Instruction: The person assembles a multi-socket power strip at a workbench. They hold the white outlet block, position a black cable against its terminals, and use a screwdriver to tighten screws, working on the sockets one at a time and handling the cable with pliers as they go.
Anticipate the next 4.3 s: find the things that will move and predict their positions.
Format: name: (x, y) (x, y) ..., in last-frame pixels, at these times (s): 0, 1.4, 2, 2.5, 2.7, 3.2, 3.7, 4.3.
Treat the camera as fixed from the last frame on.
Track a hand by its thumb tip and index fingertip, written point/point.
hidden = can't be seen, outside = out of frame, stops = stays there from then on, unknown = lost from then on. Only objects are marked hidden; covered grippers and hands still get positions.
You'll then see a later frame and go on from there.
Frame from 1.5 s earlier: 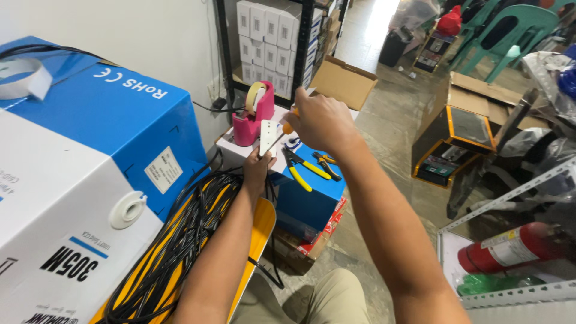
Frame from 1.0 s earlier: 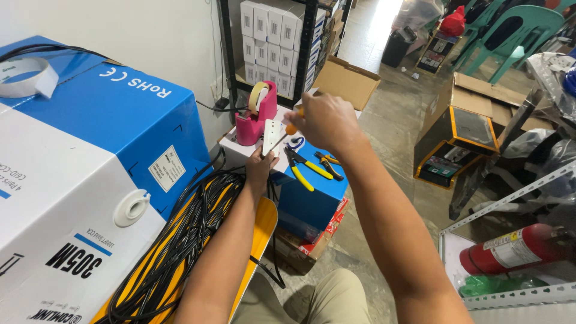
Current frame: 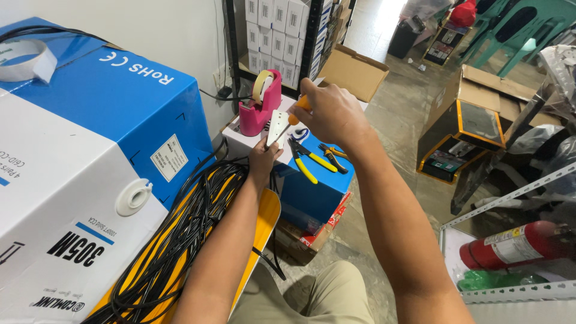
white outlet block: (277, 130) (287, 133) (260, 138) (260, 169) hidden hidden hidden hidden
orange-handled screwdriver: (294, 118) (329, 130) (322, 141) stops
black cable: (275, 254) (275, 254) (302, 244) (328, 238) (328, 240) (310, 233) (315, 242) (315, 245)
left hand: (277, 142)/(277, 133) (285, 141)/(278, 137) (265, 140)/(250, 137) (295, 149)/(297, 146) (302, 152)/(305, 152) (300, 154)/(303, 156) (291, 150)/(295, 153) (289, 148)/(295, 155)
right hand: (294, 110)/(308, 100) (333, 135)/(343, 127) (288, 175)/(289, 162) (300, 143)/(304, 143) (312, 142)/(311, 141) (306, 152)/(306, 151) (302, 157)/(303, 157) (334, 156)/(345, 149)

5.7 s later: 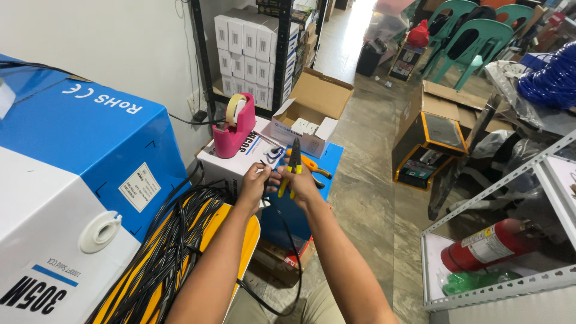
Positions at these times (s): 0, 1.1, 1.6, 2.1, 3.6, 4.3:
yellow-handled wire stripper pliers: (293, 167) (278, 174) (271, 176) (266, 175) (265, 174) (264, 170)
black cable: (299, 264) (302, 250) stops
left hand: (269, 167)/(271, 169) (265, 153)/(267, 156) (261, 155)/(264, 159) (260, 156)/(260, 160) (260, 156)/(262, 162) (261, 156)/(263, 154)
right hand: (281, 169)/(285, 159) (279, 173)/(269, 170) (270, 178)/(265, 170) (266, 181)/(266, 169) (269, 176)/(265, 176) (269, 175)/(266, 176)

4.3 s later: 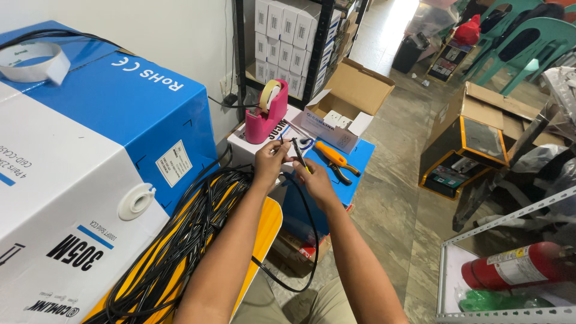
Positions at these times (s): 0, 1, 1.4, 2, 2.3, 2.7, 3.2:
yellow-handled wire stripper pliers: (301, 160) (320, 158) (323, 159) (324, 160) (323, 159) (321, 161) (307, 164)
left hand: (288, 144)/(290, 143) (299, 154)/(303, 154) (301, 162)/(299, 157) (301, 167)/(299, 162) (301, 167)/(300, 162) (293, 154)/(292, 151) (289, 147)/(289, 143)
right hand: (294, 164)/(290, 165) (308, 159)/(308, 146) (310, 158)/(312, 146) (308, 160)/(312, 146) (308, 159)/(311, 147) (309, 160)/(308, 150) (298, 172)/(295, 163)

